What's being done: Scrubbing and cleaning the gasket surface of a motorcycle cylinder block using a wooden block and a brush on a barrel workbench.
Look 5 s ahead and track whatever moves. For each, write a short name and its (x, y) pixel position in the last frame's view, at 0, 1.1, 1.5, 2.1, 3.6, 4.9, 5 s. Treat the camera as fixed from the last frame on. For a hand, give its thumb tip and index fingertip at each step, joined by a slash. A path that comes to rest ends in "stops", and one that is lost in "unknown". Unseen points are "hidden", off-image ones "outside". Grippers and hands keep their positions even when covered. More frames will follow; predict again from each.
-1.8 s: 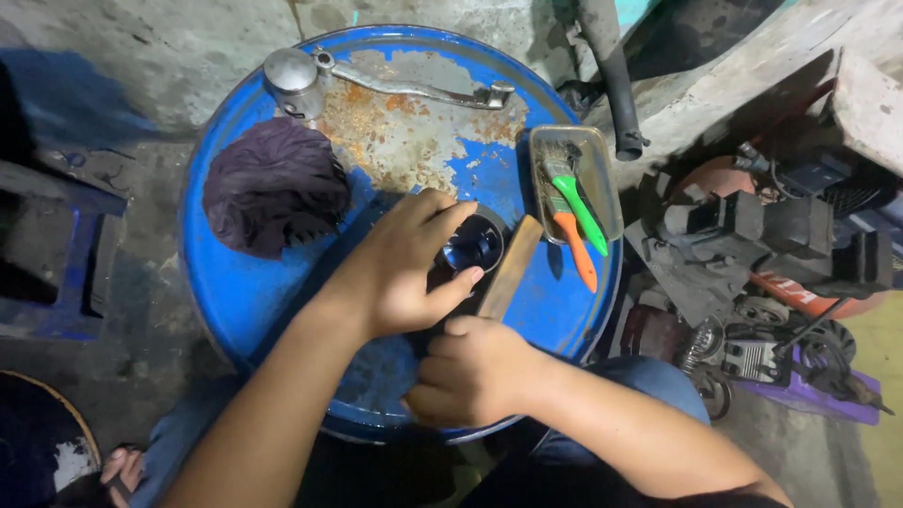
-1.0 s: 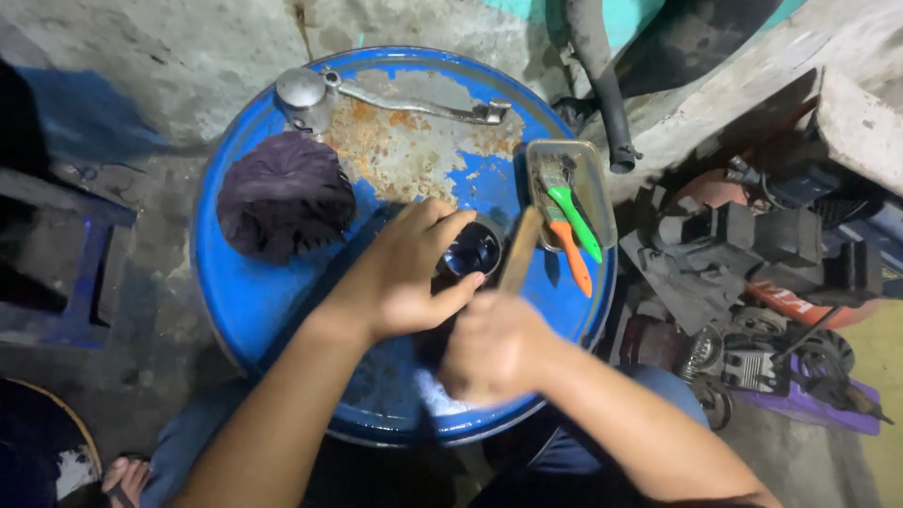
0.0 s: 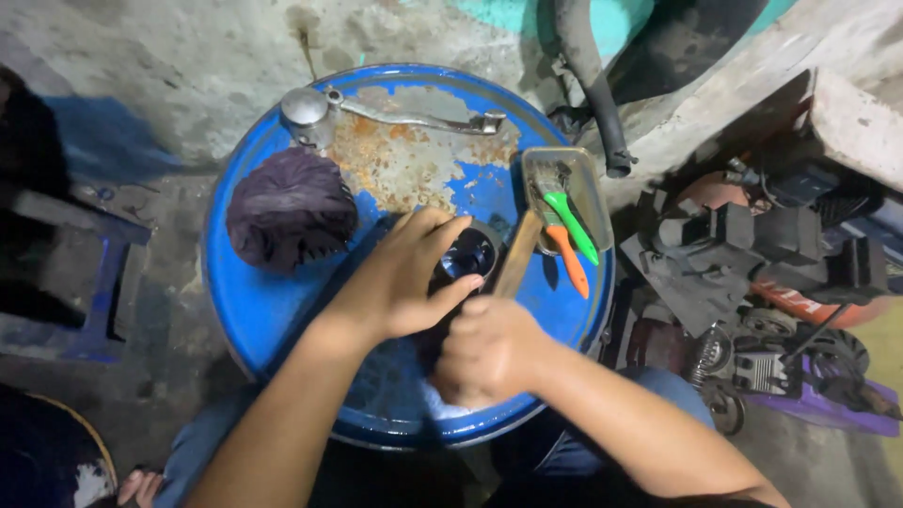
wooden-handled wire brush: (511, 275) (495, 323) (494, 307) (487, 322) (489, 318) (616, 255) (614, 272)
left hand: (472, 283)/(471, 222) (476, 281)/(470, 218) (474, 284)/(469, 217) (475, 283)/(469, 217) (474, 283)/(467, 223) (471, 281)/(467, 194) (472, 282)/(469, 196)
right hand: (433, 397)/(443, 380) (419, 459)/(432, 443) (420, 438)/(461, 422) (416, 464)/(444, 448) (421, 467)/(443, 444) (684, 427)/(657, 330) (685, 407)/(663, 321)

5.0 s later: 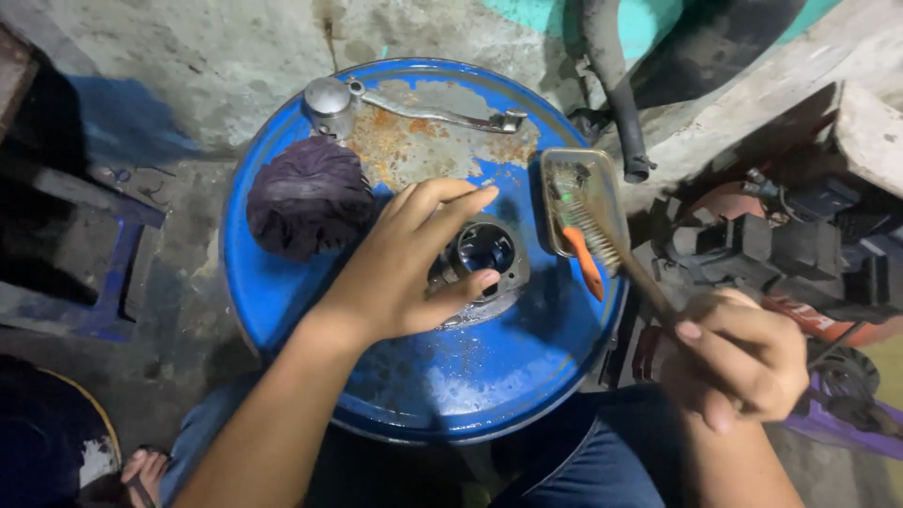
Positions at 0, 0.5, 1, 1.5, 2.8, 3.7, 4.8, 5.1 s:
wooden-handled wire brush: (638, 277) (560, 296) (527, 292) (509, 314) (548, 286) (519, 305) (567, 284) (518, 305)
left hand: (496, 279)/(496, 193) (465, 295)/(483, 235) (456, 317)/(458, 282) (459, 315)/(469, 306) (488, 279)/(469, 289) (484, 282)/(475, 281) stops
right hand: (707, 416)/(686, 329) (635, 339)/(634, 308) (570, 307)/(570, 271) (524, 315)/(546, 289) (549, 285)/(588, 261) (525, 299)/(563, 272) (564, 280)/(601, 258) (530, 298)/(562, 274)

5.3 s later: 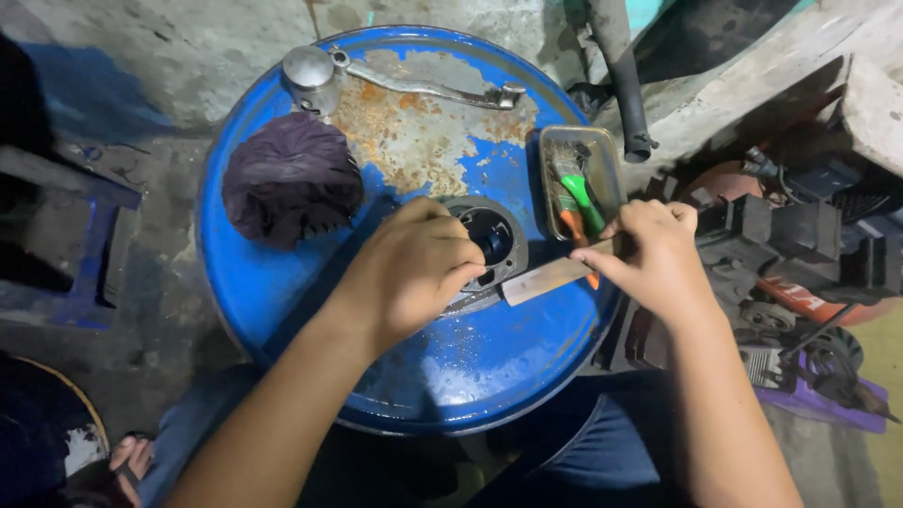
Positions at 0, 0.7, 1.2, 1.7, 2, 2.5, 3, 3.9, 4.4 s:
wooden-handled wire brush: (570, 268) (528, 301) (537, 286) (526, 291) (522, 287) (535, 280) (531, 283) (507, 293) (528, 286)
right hand: (573, 264)/(606, 241) (538, 300)/(574, 267) (544, 286)/(587, 261) (521, 304)/(570, 264) (527, 298)/(566, 268) (537, 297)/(571, 230) (530, 302)/(574, 213) (511, 312)/(556, 212) (533, 303)/(584, 201)

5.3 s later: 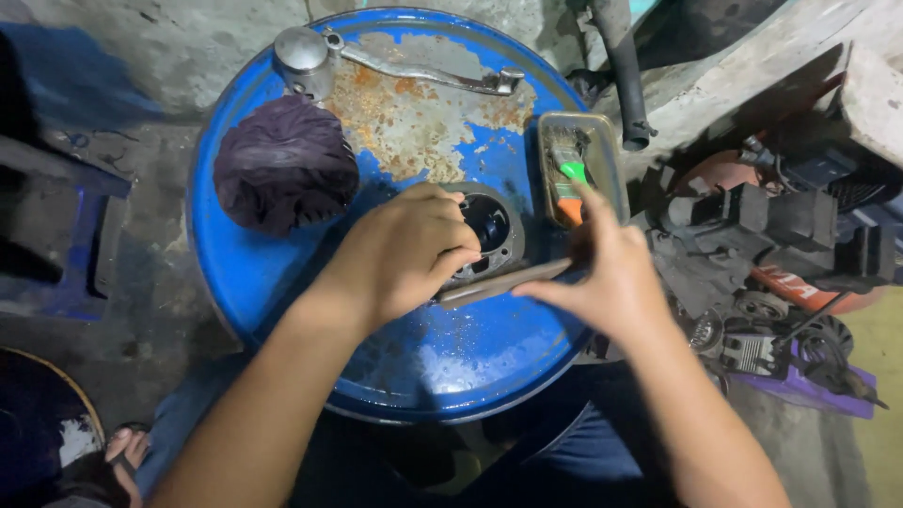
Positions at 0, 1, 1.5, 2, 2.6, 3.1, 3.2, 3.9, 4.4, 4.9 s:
wooden-handled wire brush: (514, 279) (486, 289) (496, 283) (507, 280) (505, 277) (548, 261) (504, 277) (481, 290) (524, 271) (537, 269)
right hand: (517, 298)/(573, 184) (484, 309)/(530, 186) (496, 303)/(545, 180) (507, 299)/(559, 179) (505, 299)/(554, 177) (546, 283)/(599, 168) (507, 299)/(554, 185) (482, 307)/(525, 191) (525, 290)/(575, 176) (538, 287)/(600, 170)

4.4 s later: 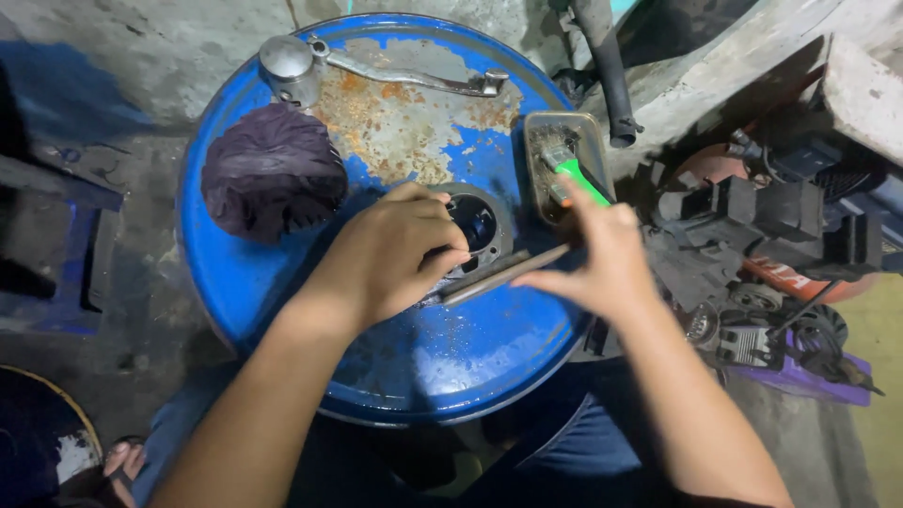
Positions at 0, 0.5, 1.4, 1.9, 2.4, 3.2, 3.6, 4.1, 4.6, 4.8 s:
wooden-handled wire brush: (514, 271) (526, 269) (472, 283) (493, 268) (518, 270) (513, 253) (517, 235) (512, 243) (516, 241) (492, 265)
right hand: (515, 290)/(560, 175) (528, 286)/(584, 169) (477, 301)/(504, 204) (492, 290)/(527, 188) (512, 294)/(561, 198) (514, 262)/(544, 187) (536, 190)/(543, 156) (535, 197)/(538, 155) (541, 196)/(544, 145) (516, 215)/(514, 161)

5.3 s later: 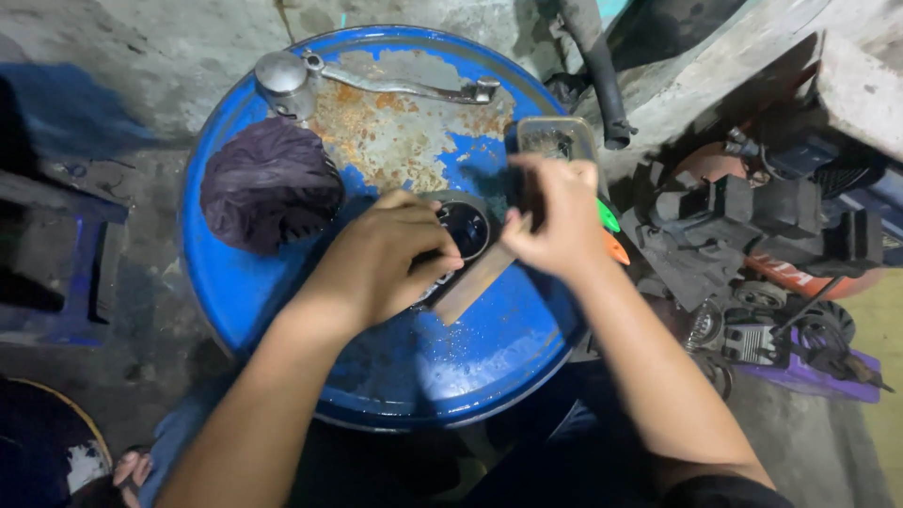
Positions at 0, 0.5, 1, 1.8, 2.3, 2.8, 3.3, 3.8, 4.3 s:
wooden-handled wire brush: (488, 268) (484, 273) (481, 276) (519, 254) (523, 258) (527, 260) (529, 258) (537, 264) (513, 290)
left hand: (454, 266)/(446, 269) (456, 263)/(446, 269) (455, 268)/(451, 267) (450, 268)/(455, 259) (415, 217)/(432, 200) (369, 175)/(383, 157) (374, 177)/(388, 156) (446, 232)/(458, 203) (502, 305)/(505, 298)
right hand: (509, 225)/(509, 165) (514, 231)/(522, 165) (511, 233)/(519, 163) (541, 218)/(555, 153) (543, 220)/(558, 152) (547, 220)/(556, 157) (549, 214)/(559, 157) (578, 207)/(583, 161) (510, 292)/(507, 256)

